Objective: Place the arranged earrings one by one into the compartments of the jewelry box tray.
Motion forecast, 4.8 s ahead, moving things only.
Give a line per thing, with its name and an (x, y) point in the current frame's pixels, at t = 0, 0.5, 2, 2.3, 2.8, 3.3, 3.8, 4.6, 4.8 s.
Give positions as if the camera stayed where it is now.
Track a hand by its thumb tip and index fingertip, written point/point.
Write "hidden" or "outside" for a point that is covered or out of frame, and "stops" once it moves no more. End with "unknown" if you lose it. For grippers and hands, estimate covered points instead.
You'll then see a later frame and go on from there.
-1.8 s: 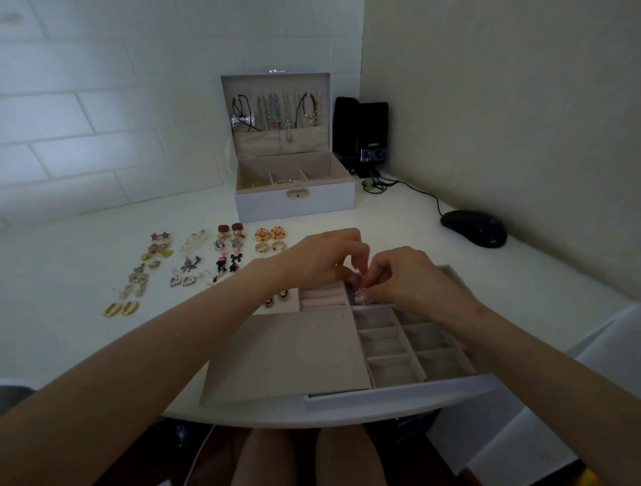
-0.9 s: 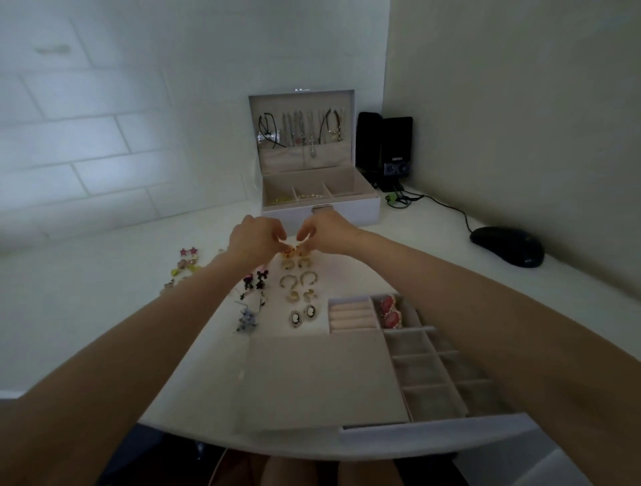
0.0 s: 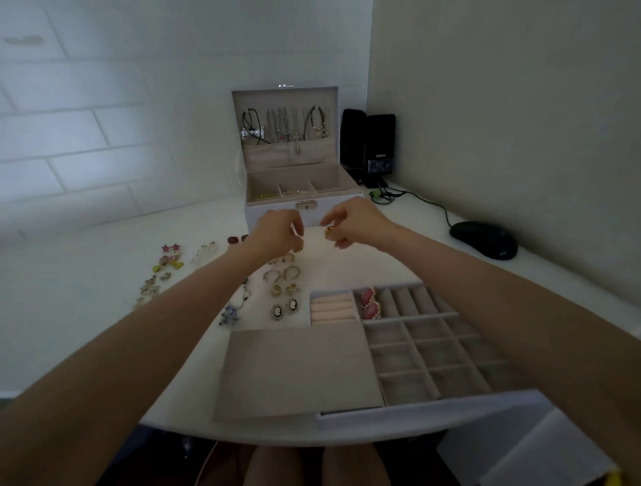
orange flower earring: (297, 243) (407, 257) (455, 293) stops
orange flower earring: (330, 234) (446, 265) (461, 301) stops
gold hoop earring: (273, 261) (273, 261) (273, 261) (273, 260) (271, 258) (287, 252) (381, 268) (394, 282) (392, 289)
gold hoop earring: (288, 258) (288, 258) (288, 258) (288, 257) (286, 256) (308, 252) (400, 270) (401, 301) (400, 300)
left hand: (301, 242)/(301, 233) (400, 250)/(411, 251) (392, 247)/(391, 247) (347, 240)/(346, 240) (277, 260)/(269, 251) (293, 253)/(281, 243) (378, 265)/(373, 260) (393, 279)/(397, 274) (391, 281)/(394, 277)
right hand: (331, 239)/(323, 227) (443, 268)/(432, 261) (452, 302)/(446, 294) (443, 289)/(448, 282) (288, 251)/(287, 242) (307, 252)/(311, 247) (403, 275)/(409, 266) (404, 309)/(401, 299) (405, 306)/(401, 296)

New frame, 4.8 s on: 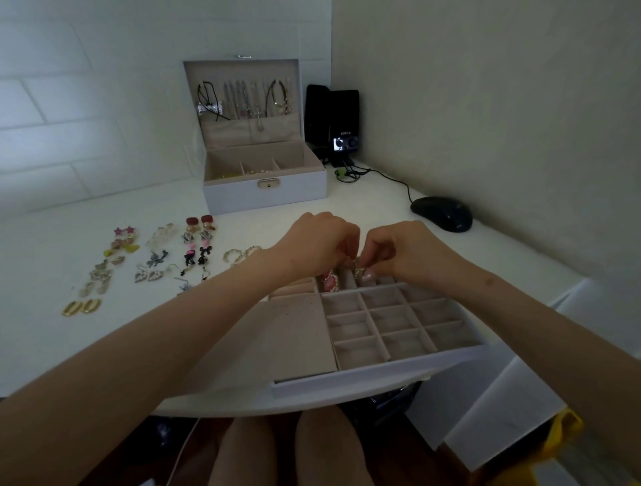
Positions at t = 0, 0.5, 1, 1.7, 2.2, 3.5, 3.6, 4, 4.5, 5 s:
gold hoop earring: (359, 273) (358, 272) (355, 272) (349, 282) stops
large pearly hoop earring: (233, 256) (233, 256) (233, 256) (233, 256) hidden (351, 233) (363, 243) (361, 263) stops
large pearly hoop earring: (252, 251) (252, 251) (252, 251) (252, 251) (252, 251) (378, 253) (385, 260) (370, 276) (373, 271) (369, 271)
left hand: (351, 255)/(354, 251) (349, 253)/(354, 250) (343, 245)/(353, 249) (340, 246)/(352, 253) (281, 224)/(282, 225) (358, 224)/(348, 219) (370, 235)/(362, 229) (369, 250)/(366, 246) (371, 250)/(367, 247) (368, 254)/(360, 249)
right hand: (364, 278)/(359, 268) (360, 277)/(355, 266) (360, 275)/(348, 264) (355, 283)/(347, 277) (321, 241)/(321, 241) (377, 258)/(376, 249) (383, 263)/(382, 254) (370, 280)/(372, 273) (374, 259)/(374, 254) (366, 257)/(367, 254)

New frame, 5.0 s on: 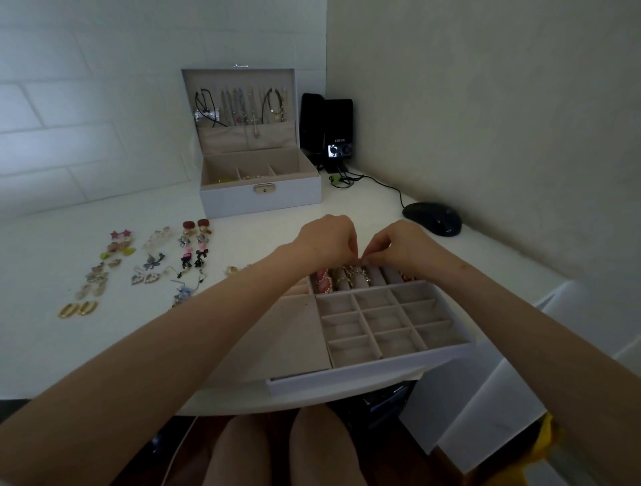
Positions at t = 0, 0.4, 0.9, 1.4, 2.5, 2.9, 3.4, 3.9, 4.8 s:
small gold earring: (231, 271) (231, 271) (231, 271) hidden (244, 261) (349, 243) (378, 261) stops
small gold earring: hidden hidden hidden hidden (253, 256) (371, 250) (387, 275) (387, 272) (383, 279)
left hand: (361, 257)/(353, 253) (357, 261)/(352, 258) (356, 255)/(352, 253) (335, 237)/(327, 234) (251, 263)/(247, 245) (349, 247)/(349, 240) (374, 259)/(379, 257) (371, 259)/(378, 255) (374, 254)/(379, 251)
right hand: (360, 260)/(360, 257) (363, 265)/(362, 262) (365, 276)/(367, 276) (338, 250)/(348, 250) (256, 252)/(258, 248) (368, 253)/(364, 244) (391, 281)/(382, 269) (397, 278)/(383, 268) (388, 257)/(385, 251)

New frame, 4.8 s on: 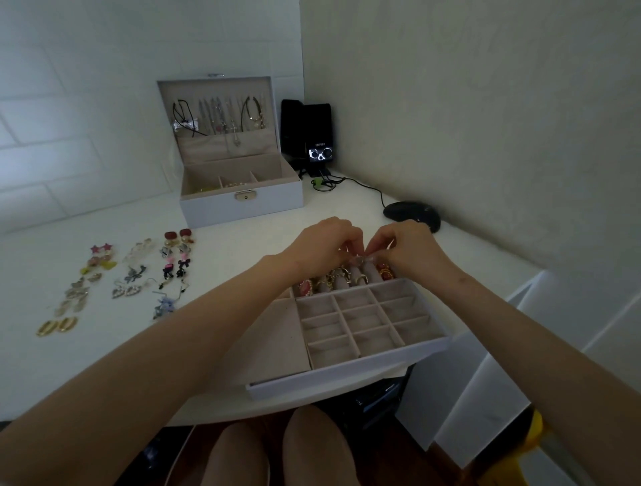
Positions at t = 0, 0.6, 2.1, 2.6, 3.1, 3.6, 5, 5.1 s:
small gold earring: (359, 258) (358, 263) (356, 255) (358, 246) stops
left hand: (354, 255)/(359, 252) (352, 256)/(355, 256) (356, 248)/(358, 238) (351, 243)/(356, 241) (355, 244)/(353, 237) (354, 242)/(347, 238) (355, 248)/(351, 243) (354, 247)/(352, 242)
right hand: (367, 257)/(364, 251) (360, 265)/(360, 261) (352, 260)/(360, 257) (358, 253)/(362, 241) (359, 252)/(359, 242) (360, 247)/(358, 237) (357, 252)/(359, 240) (359, 252)/(357, 242)

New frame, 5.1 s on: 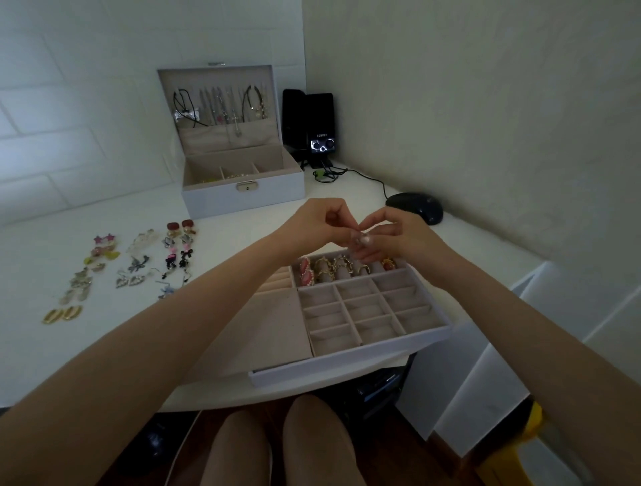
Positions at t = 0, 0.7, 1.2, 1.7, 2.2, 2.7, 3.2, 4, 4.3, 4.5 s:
small gold earring: (358, 240) (361, 249) (362, 251) (359, 256) (353, 255) (347, 253) (340, 251) stops
black oval cameo earring: hidden hidden hidden hidden (215, 289) (218, 287) (288, 249) (378, 253) (370, 255) (369, 255)
black oval cameo earring: hidden hidden hidden hidden (229, 282) (229, 283) (322, 238) (382, 263) (375, 265) (376, 263)
left hand: (357, 237)/(354, 232) (358, 246)/(360, 242) (361, 246)/(364, 246) (357, 246)/(363, 246) (247, 251)/(247, 248) (224, 290)/(217, 279) (290, 254)/(288, 243) (371, 248)/(382, 246) stops
right hand: (361, 242)/(359, 232) (368, 257)/(365, 243) (372, 256)/(364, 238) (370, 245)/(362, 233) (279, 244)/(275, 241) (228, 280)/(226, 274) (318, 239)/(309, 235) (381, 260)/(380, 253) (378, 261)/(379, 258) (375, 261)/(377, 256)

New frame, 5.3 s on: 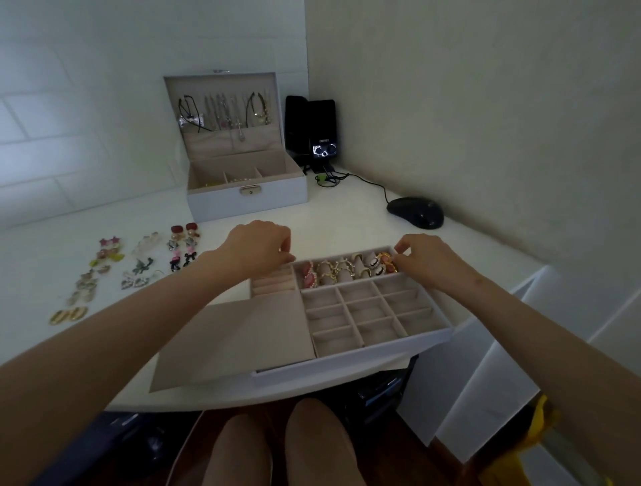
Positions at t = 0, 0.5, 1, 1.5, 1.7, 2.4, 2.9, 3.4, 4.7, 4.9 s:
jewelry tray with compartments and flap: (337, 306) (314, 276) (280, 253) stops
dark red stud earring: (177, 229) (177, 229) (177, 229) (177, 229) (178, 231) (221, 215) (214, 223) (271, 234) (299, 273) hidden
dark red stud earring: (191, 226) (191, 226) (191, 226) (191, 226) (192, 228) (228, 234) (223, 244) (281, 226) hidden hidden
left hand: (296, 251)/(286, 246) (255, 233)/(258, 237) (201, 216)/(203, 218) (179, 219)/(175, 215) (180, 226)/(179, 224) (221, 209)/(226, 208) (217, 219)/(215, 219) (273, 238)/(273, 229) (187, 231)/(178, 228) (189, 234)/(179, 229)
right hand: (394, 251)/(395, 248) (377, 235)/(383, 239) (299, 207)/(297, 207) (200, 213)/(201, 220) (192, 223)/(194, 227) (252, 213)/(242, 214) (225, 239)/(222, 239) (288, 239)/(275, 223) (205, 220)/(205, 221) (192, 226)/(189, 222)

